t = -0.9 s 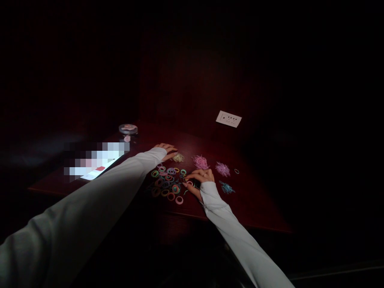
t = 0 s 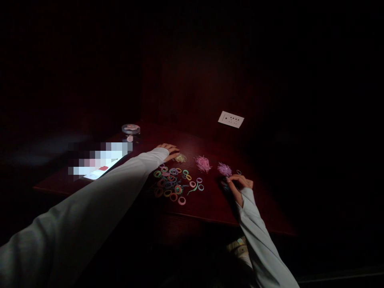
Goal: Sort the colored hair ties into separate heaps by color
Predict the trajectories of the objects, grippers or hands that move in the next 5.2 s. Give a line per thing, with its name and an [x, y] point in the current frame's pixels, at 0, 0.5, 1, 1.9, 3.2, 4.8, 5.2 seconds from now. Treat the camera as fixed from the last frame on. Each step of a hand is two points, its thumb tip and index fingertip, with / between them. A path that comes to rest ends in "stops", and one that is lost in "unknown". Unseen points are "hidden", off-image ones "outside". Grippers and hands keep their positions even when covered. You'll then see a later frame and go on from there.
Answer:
thin blue hair tie: [227, 178] [233, 186] hidden hidden hidden hidden hidden
thin blue hair tie: hidden hidden hidden [193, 183] [190, 182] [229, 186] hidden
right hand: [227, 176]/[226, 180] [234, 183]/[233, 189] [193, 183]/[192, 180] [192, 182]/[193, 182] [190, 184]/[189, 182] [232, 180]/[231, 186] [225, 177]/[222, 176]

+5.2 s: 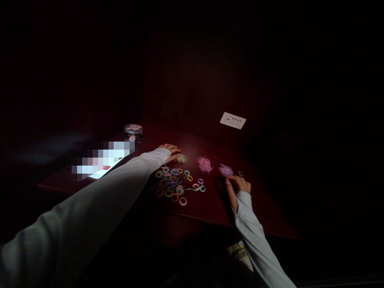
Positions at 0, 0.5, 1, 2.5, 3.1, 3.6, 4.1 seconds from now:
thin blue hair tie: hidden hidden hidden [185, 185] [235, 182] [233, 183] hidden
right hand: [227, 178]/[224, 178] [177, 185]/[179, 168] [184, 181]/[181, 175] [183, 183]/[184, 184] [236, 180]/[235, 183] [241, 184]/[235, 182] [189, 204]/[182, 208]

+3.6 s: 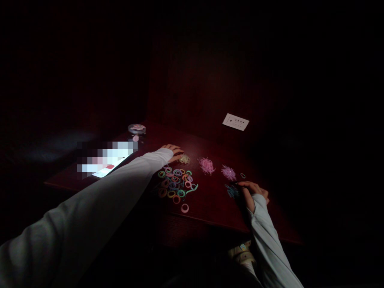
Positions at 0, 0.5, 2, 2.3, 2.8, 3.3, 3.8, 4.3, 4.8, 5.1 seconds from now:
thick pink hair tie: [185, 208] [185, 209] [195, 196] stops
thin blue hair tie: hidden hidden hidden hidden hidden [200, 189] [239, 185] hidden hidden hidden
right hand: [243, 186]/[238, 184] [191, 205]/[184, 209] [198, 186]/[198, 189] [194, 197]/[192, 193] [185, 200]/[187, 198] [200, 187]/[200, 189] [240, 184]/[239, 188] [189, 194]/[188, 188] [180, 189]/[180, 184] [180, 191]/[181, 188]

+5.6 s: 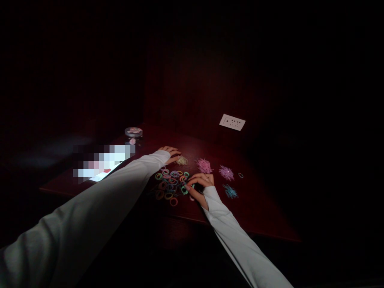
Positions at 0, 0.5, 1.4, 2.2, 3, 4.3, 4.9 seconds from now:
thin blue hair tie: [187, 185] [187, 185] [242, 186] hidden hidden hidden hidden
right hand: [184, 185]/[185, 186] [184, 185]/[185, 186] [243, 181]/[240, 190] [184, 181]/[182, 179] [182, 184]/[182, 184] [184, 186]/[183, 185] [184, 182]/[184, 182]

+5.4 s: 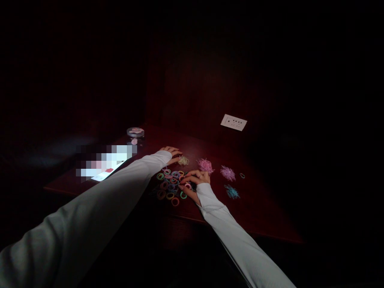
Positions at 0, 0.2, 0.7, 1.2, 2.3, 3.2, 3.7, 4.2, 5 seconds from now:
thin blue hair tie: hidden hidden hidden [182, 180] [184, 182] [237, 188] hidden hidden hidden
right hand: [180, 185]/[180, 183] [178, 186]/[179, 183] [182, 185]/[181, 184] [181, 180]/[181, 180] [182, 182]/[181, 182] [239, 186]/[237, 189] unknown

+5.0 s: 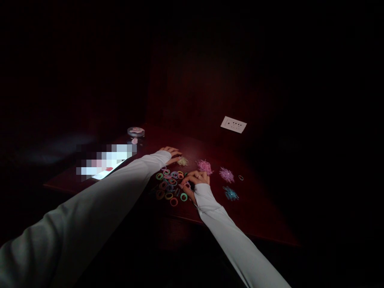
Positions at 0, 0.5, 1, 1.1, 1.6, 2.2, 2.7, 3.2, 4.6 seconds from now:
thin purple hair tie: hidden hidden [183, 186] [183, 186] [227, 184] [232, 182] hidden hidden hidden
right hand: [179, 183]/[180, 185] [184, 183]/[183, 182] [184, 188]/[181, 186] [184, 187]/[181, 185] [227, 184]/[227, 185] [231, 185]/[228, 185] [185, 182]/[183, 179] [188, 183]/[187, 182] [187, 182]/[186, 178]

